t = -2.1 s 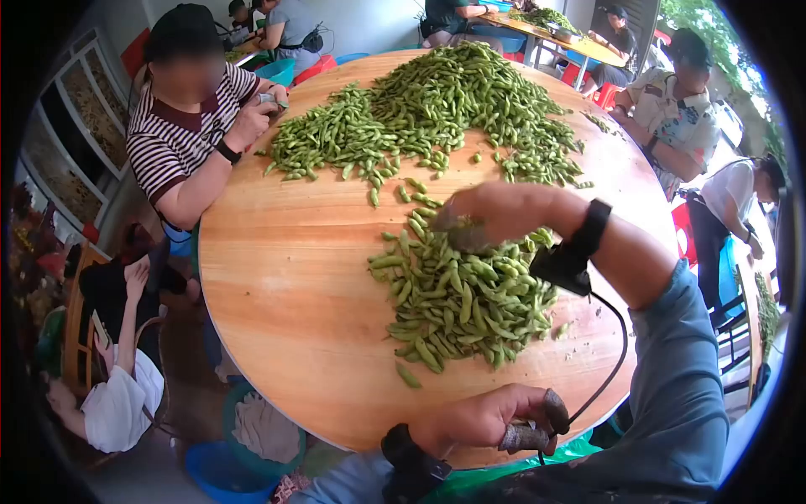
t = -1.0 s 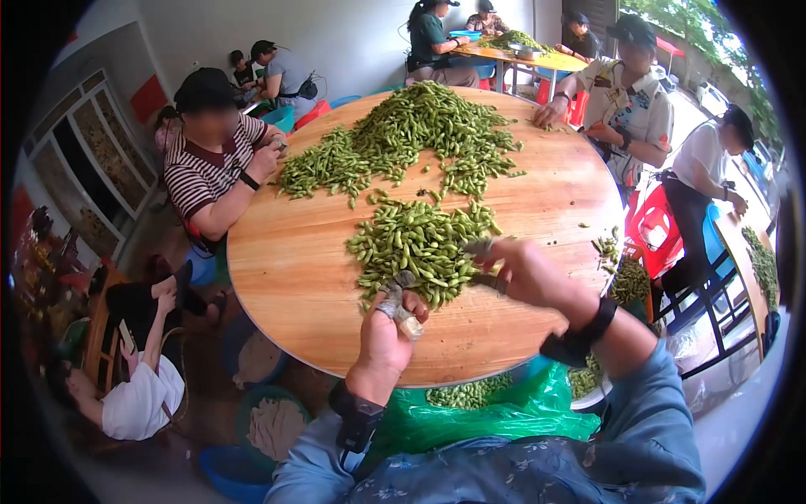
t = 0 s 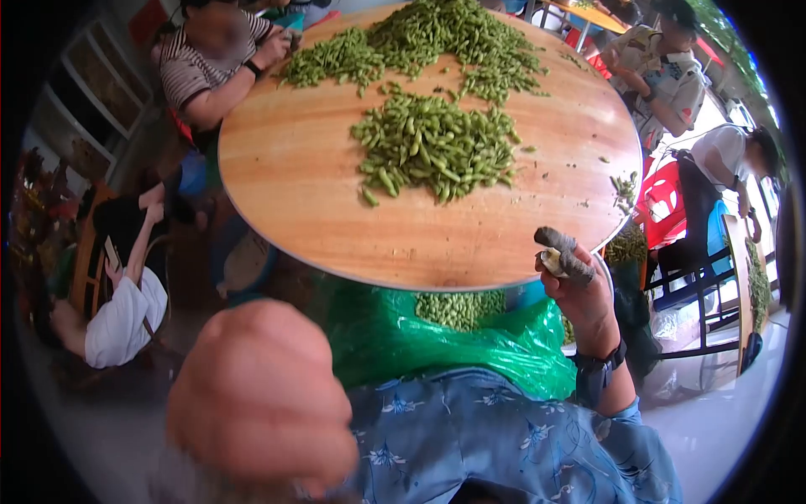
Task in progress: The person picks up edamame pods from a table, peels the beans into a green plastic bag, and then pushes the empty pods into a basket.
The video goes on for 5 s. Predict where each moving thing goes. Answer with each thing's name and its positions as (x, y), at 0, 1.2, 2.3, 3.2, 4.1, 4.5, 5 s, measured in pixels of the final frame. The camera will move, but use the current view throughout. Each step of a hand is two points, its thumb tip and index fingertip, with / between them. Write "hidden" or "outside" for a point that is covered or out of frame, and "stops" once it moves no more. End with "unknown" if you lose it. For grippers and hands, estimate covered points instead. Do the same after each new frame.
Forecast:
green plastic bag: (453, 349) (449, 356) (480, 352) stops
green edamame pod: hidden hidden (446, 249) (497, 268) (489, 275) stops
left hand: outside/(332, 450) (408, 366)/(423, 351) (433, 257)/(434, 246) (481, 278)/(485, 276) (473, 289)/(474, 274) (471, 293)/(477, 277) (466, 280)/(469, 276)
right hand: (572, 253)/(547, 238) (488, 352)/(491, 346) (522, 320)/(512, 312) (527, 277)/(505, 263) (516, 278)/(493, 274) (518, 281)/(497, 278) (511, 282)/(501, 283)

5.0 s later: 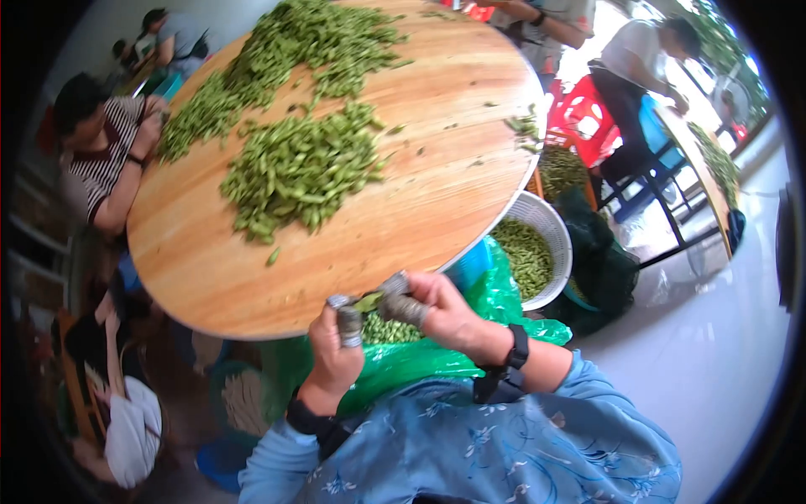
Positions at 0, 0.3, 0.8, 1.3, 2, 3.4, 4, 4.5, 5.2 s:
green edamame pod: (368, 302) (373, 298) (381, 310) (379, 314) (368, 315) hidden hidden hidden hidden
left hand: (351, 309)/(355, 302) (354, 301)/(363, 305) (378, 322)/(367, 311) (367, 313)/(378, 313) (350, 313)/(354, 303) (352, 332)/(358, 323) (398, 329)/(395, 321) (399, 323)/(396, 318) (399, 319)/(399, 301)
right hand: (388, 302)/(380, 305) (392, 299)/(382, 297) (394, 320)/(392, 315) (399, 333)/(396, 325) (397, 315)/(397, 311) (479, 282)/(471, 276) (515, 288)/(518, 279) (457, 316)/(456, 303) (407, 329)/(407, 320)

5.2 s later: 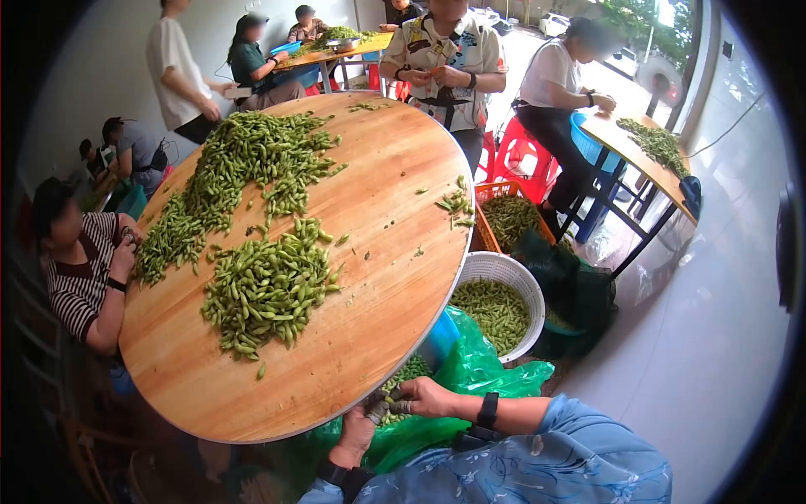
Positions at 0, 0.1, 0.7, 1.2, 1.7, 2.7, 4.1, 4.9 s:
green edamame pod: (389, 399) (389, 399) (390, 398) (391, 397) (394, 397) (394, 409) (388, 416) (393, 409)
left hand: (385, 403)/(380, 388) (378, 402)/(377, 390) (381, 402)/(385, 396) (389, 411)/(386, 404) (392, 410)/(393, 406) (383, 412)/(383, 404) (382, 420)/(383, 422) (385, 416)/(387, 408)
right hand: (394, 410)/(392, 402) (403, 401)/(408, 395) (402, 396)/(404, 386) (398, 402)/(398, 405) (397, 402)/(394, 401) (398, 418)/(403, 411) (394, 417)/(388, 415) (397, 417)/(397, 410)

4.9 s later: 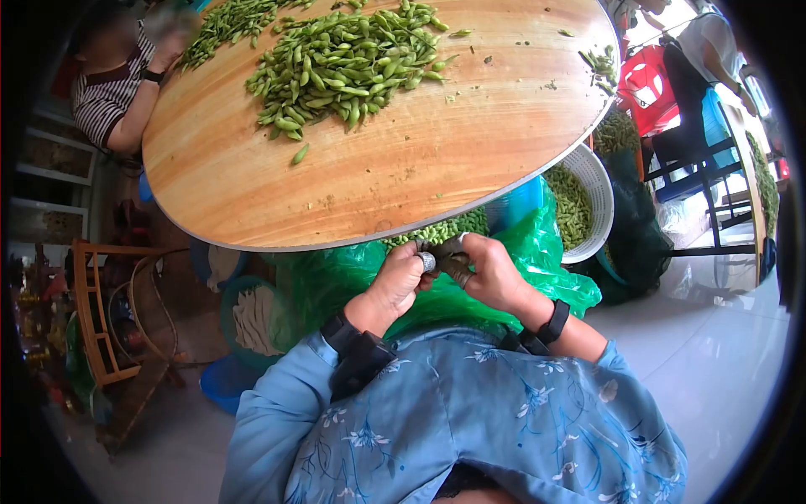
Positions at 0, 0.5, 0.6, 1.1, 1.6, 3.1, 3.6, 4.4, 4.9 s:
green plastic bag: (447, 306) (447, 306) (447, 306) (447, 306) (447, 306) (447, 306) (447, 306) (447, 306) (477, 291)
green edamame pod: (300, 155) (300, 155) (300, 155) (357, 188) (427, 230) (445, 252) (463, 271) (458, 273) hidden
left hand: (432, 262)/(438, 253) (423, 293)/(427, 262) (393, 290)/(400, 267) (302, 163)/(298, 151) (408, 248)/(412, 228) (434, 261)/(435, 248) (459, 272)/(460, 275) (457, 280)/(461, 281) (425, 272)/(419, 253)
right hand: (450, 269)/(454, 261) (603, 218)/(608, 206) (604, 220)/(606, 212) (523, 234)/(511, 219) (446, 240)/(429, 232) (458, 265)/(456, 263) (483, 283)/(489, 278) (483, 288)/(482, 282) (567, 230)/(568, 212)

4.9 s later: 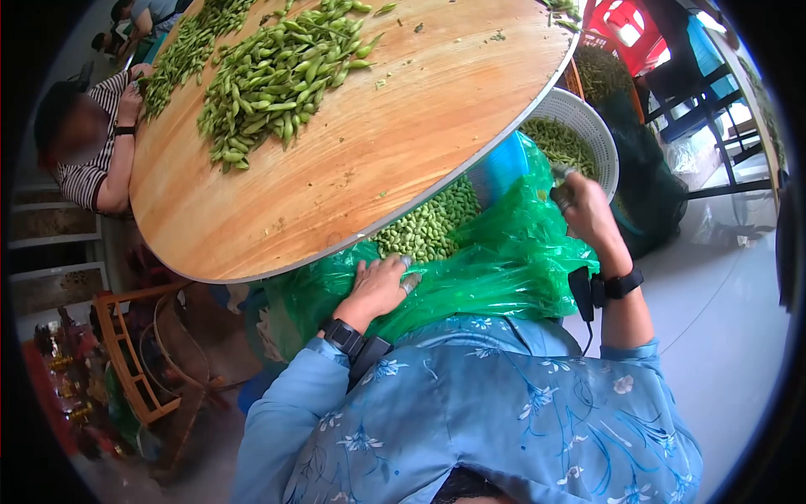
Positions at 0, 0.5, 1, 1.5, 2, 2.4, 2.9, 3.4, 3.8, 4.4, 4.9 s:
green plastic bag: (460, 283) (442, 296) (427, 304) (367, 326) (345, 365) stops
green edamame pod: hidden hidden hidden hidden hidden (321, 228) (318, 224) (331, 232) (337, 244) (351, 258) (355, 263)
left hand: (413, 266)/(403, 247) (400, 305)/(394, 301) (383, 290)/(380, 284) (251, 258)/(248, 242) (218, 179)/(216, 165) (319, 244)/(307, 227) (311, 262)/(303, 238) (325, 264)/(320, 252) (344, 269)/(336, 256) (338, 269)/(357, 256) (348, 283)/(362, 275)
right hand: (557, 196)/(556, 175) (487, 254)/(492, 252) (484, 265)/(486, 263) (454, 283)/(448, 270) (393, 265)/(381, 243) (322, 227)/(313, 206) (340, 237)/(330, 219) (340, 259)/(333, 251) (346, 261)/(345, 258) (361, 272)/(355, 268) (375, 279)/(361, 272)

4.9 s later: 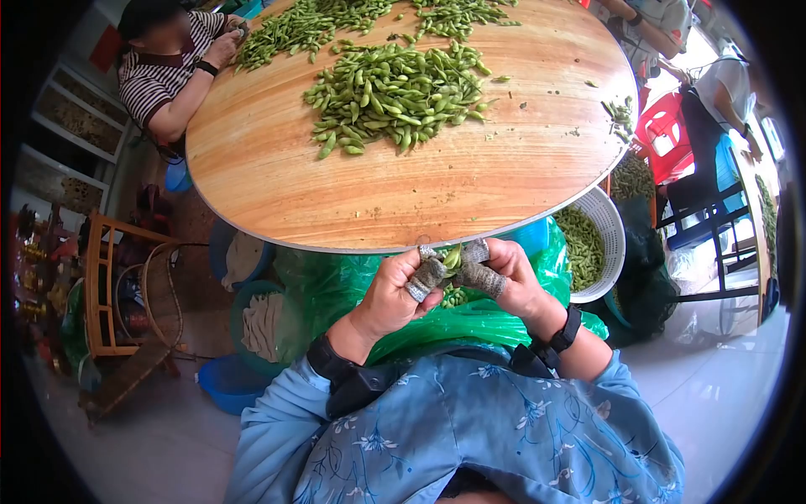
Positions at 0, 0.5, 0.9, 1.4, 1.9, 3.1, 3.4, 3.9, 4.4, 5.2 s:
green edamame pod: (451, 258) (439, 268) (443, 277) hidden hidden hidden hidden hidden hidden hidden
green edamame pod: hidden hidden hidden hidden hidden (443, 223) (448, 218) (463, 232) (466, 237) (464, 251)
left hand: (440, 273)/(450, 271) (434, 283)/(441, 278) (444, 279)/(443, 276) (430, 298)/(431, 275) (400, 138)/(406, 122) (423, 209)/(452, 245) (450, 244)/(450, 254) (447, 257)/(438, 253) (438, 264)/(439, 259) (459, 266)/(455, 260)
right hand: (468, 273)/(452, 267) (455, 284)/(461, 282) (453, 285)/(458, 286) (462, 283)/(457, 275) (588, 250)/(591, 247) (476, 222)/(454, 195) (480, 225)/(469, 211) (481, 242)/(464, 243) (477, 245)/(466, 245) (470, 264)/(463, 261)

